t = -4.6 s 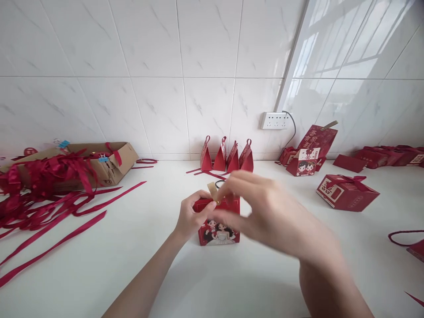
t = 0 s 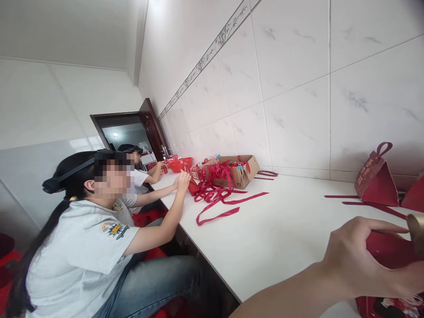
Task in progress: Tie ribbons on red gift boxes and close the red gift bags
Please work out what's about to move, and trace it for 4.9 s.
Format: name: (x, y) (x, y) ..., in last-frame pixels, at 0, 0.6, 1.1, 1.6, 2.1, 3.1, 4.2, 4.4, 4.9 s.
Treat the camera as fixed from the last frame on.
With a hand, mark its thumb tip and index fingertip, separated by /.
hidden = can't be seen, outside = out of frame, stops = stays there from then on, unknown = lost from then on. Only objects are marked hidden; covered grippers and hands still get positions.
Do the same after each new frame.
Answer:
red gift bag with cartoon couple and gold handle: hidden (406, 291) (413, 295) (408, 285) outside outside outside outside outside

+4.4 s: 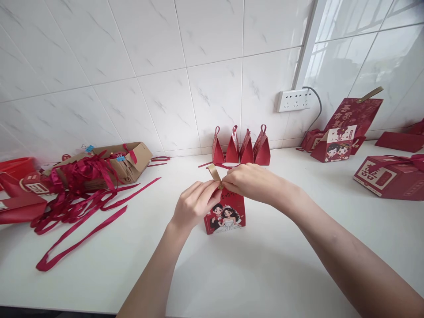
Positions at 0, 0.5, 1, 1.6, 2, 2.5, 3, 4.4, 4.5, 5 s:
left hand: (216, 189)/(221, 186) (214, 189)/(222, 185) (215, 189)/(221, 184) (214, 188)/(222, 184) (215, 188)/(223, 184) (216, 185)/(220, 181) (217, 181)/(212, 174) (215, 182)/(215, 184) stops
right hand: (234, 181)/(240, 190) (235, 180)/(241, 191) (236, 181)/(240, 190) (236, 181)/(239, 191) (236, 180)/(240, 190) (233, 181)/(238, 191) (225, 185)/(224, 185) (219, 185)/(226, 190) stops

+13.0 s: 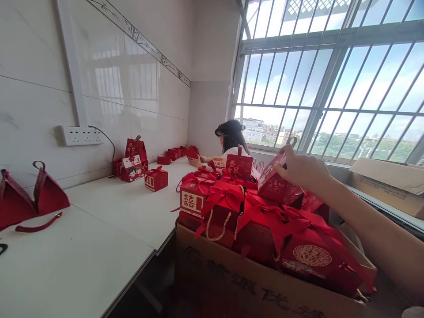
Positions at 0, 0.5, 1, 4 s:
red gift bag with cartoon couple and gold handle: (281, 181) (281, 182) (258, 195) hidden
red gift box with dark red ribbon bow: (156, 179) (156, 179) (156, 179) outside
right hand: (276, 163)/(284, 155) (277, 163)/(296, 152) (170, 162)/(183, 148) outside

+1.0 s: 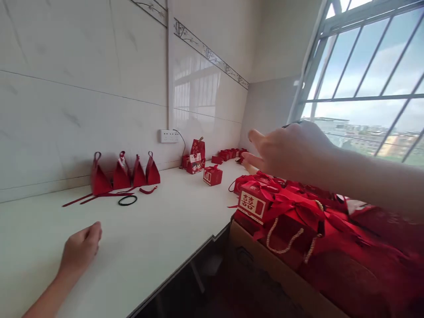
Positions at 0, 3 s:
red gift box with dark red ribbon bow: (213, 176) (113, 235)
left hand: (96, 222)/(92, 245) (77, 227)/(85, 229)
right hand: (244, 158)/(256, 147) (121, 238)/(118, 214)

